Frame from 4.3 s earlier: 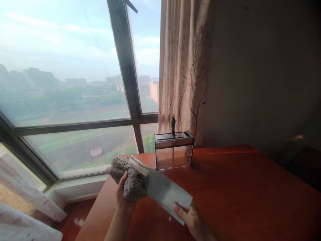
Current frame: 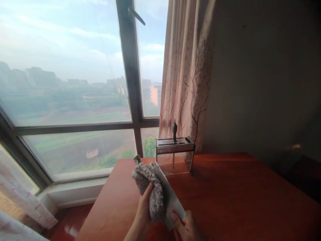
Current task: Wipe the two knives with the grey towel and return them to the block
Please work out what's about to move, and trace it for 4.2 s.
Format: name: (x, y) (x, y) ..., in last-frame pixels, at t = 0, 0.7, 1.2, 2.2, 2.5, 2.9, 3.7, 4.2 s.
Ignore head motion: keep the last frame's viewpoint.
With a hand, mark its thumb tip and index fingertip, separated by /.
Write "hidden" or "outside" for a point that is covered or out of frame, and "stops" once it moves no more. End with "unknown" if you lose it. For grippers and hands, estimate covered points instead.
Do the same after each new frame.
cleaver with dark handle: (166, 189) (156, 191) (166, 184) (187, 196) (189, 206) (183, 209) (174, 137) (168, 125)
grey fluffy towel: (150, 189) (141, 187) (151, 193) (175, 206) (175, 211) (167, 210) (171, 201) (172, 203)
left hand: (155, 184)/(158, 182) (143, 180)/(145, 177) unknown
right hand: (174, 214)/(175, 232) (172, 214)/(169, 240) (176, 210)/(170, 232) (173, 153)/(175, 140) (165, 159)/(165, 155) (158, 166)/(157, 162) (175, 102)/(173, 100) (163, 94)/(161, 90)

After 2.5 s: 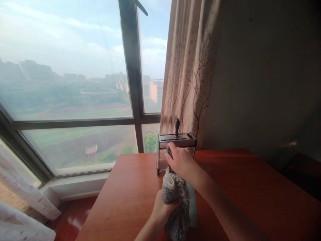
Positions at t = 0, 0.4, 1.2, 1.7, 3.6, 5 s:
cleaver with dark handle: (191, 197) (185, 200) (180, 131) (174, 119) (167, 150) (167, 150)
grey fluffy towel: (177, 202) (170, 201) (173, 193) (174, 194) hidden (165, 189)
left hand: (182, 200)/(180, 189) (173, 190)/(171, 178) (175, 189)/(172, 180) (174, 186)/(176, 182) unknown
right hand: (167, 154)/(167, 150) (161, 160)/(160, 156) (179, 97)/(177, 95) (167, 88)/(165, 85) (176, 127)/(176, 119) (196, 133)/(204, 123)

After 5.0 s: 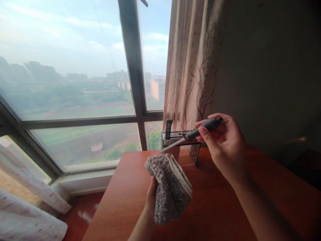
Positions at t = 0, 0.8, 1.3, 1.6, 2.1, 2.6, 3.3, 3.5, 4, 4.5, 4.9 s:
grey fluffy towel: (169, 186) (142, 176) (147, 177) (147, 178) (148, 180) (149, 178) (150, 177) (163, 180) (162, 180) (161, 181) (150, 176)
black-handled sharpening steel: (187, 137) (161, 191) (160, 193) (164, 194) (161, 198) (162, 199) (166, 185) (171, 184) (169, 184) (168, 183) (165, 185)
left hand: (156, 177)/(171, 176) (138, 172)/(143, 162) (147, 172)/(151, 167) unknown
right hand: (201, 130)/(210, 119) (177, 194)/(174, 204) (171, 207)/(166, 199) (174, 202)/(168, 198) (168, 207)/(163, 198) (169, 199)/(165, 211) (178, 194)/(174, 189) (179, 193)/(175, 186) (182, 189)/(177, 192) (179, 197)/(174, 185) (178, 199)/(174, 188)

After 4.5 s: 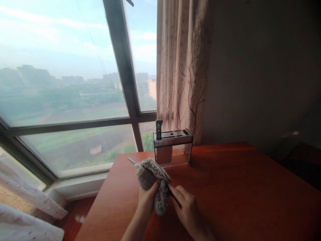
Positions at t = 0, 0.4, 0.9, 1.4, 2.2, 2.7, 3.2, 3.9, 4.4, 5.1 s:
grey fluffy towel: (154, 182) (143, 178) (140, 176) (154, 180) (148, 179) (145, 178) (161, 187) (165, 195) (146, 183) (160, 191)
black-handled sharpening steel: (162, 183) (159, 185) (163, 186) (164, 185) (167, 183) (169, 181) (171, 180) (168, 182) (162, 185) (166, 185)
left hand: (160, 180)/(156, 177) (147, 174)/(145, 172) (145, 173)/(144, 171) (157, 178)/(154, 174) unknown
right hand: (172, 197)/(167, 186) (171, 199)/(166, 189) (176, 194)/(173, 189) (173, 196)/(169, 188) (182, 191)/(179, 187) (182, 190)/(180, 186) (183, 190)/(180, 185) (180, 192)/(177, 187) (175, 197)/(172, 190) (176, 195)/(174, 191)

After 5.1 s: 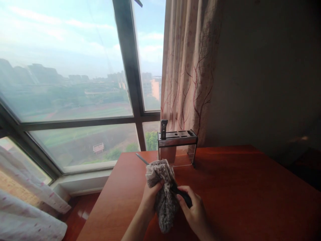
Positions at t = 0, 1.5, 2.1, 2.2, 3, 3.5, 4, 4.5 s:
grey fluffy towel: (164, 191) (160, 187) (140, 179) (136, 177) (163, 189) (141, 178) (161, 189) (168, 189)
left hand: (163, 180)/(162, 175) (159, 177)/(157, 173) (138, 171)/(139, 169) (132, 170)/(133, 167) (163, 179)/(161, 175) (138, 171)/(140, 168) (162, 183)/(158, 173) (166, 180)/(167, 177)
right hand: (179, 196)/(177, 191) (181, 195)/(177, 189) (179, 198)/(174, 189) (180, 197)/(175, 189) (181, 198)/(179, 189) (190, 188)/(190, 206) (187, 189)/(187, 207) (179, 195)/(178, 189)

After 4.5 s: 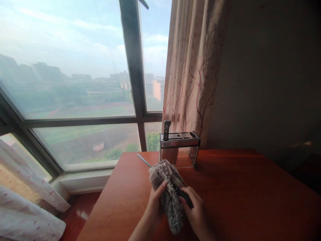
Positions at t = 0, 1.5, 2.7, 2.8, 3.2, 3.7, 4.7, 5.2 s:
grey fluffy towel: (169, 191) (170, 176) (193, 181) (194, 183) (196, 184) (195, 185) (192, 186) (191, 186)
black-handled sharpening steel: (171, 185) (158, 177) (187, 180) (189, 182) (192, 178) (190, 174) (187, 169) (191, 176)
left hand: (167, 182)/(168, 178) (168, 184)/(163, 170) (169, 181)/(171, 190) (173, 184)/(175, 193) (167, 185)/(170, 186) (173, 188)/(172, 198) (170, 187)/(169, 195) (171, 188)/(174, 189)
right hand: (180, 197)/(179, 191) (182, 184)/(175, 180) (205, 179)/(195, 172) (205, 177)/(195, 172) (202, 177)/(201, 174) unknown

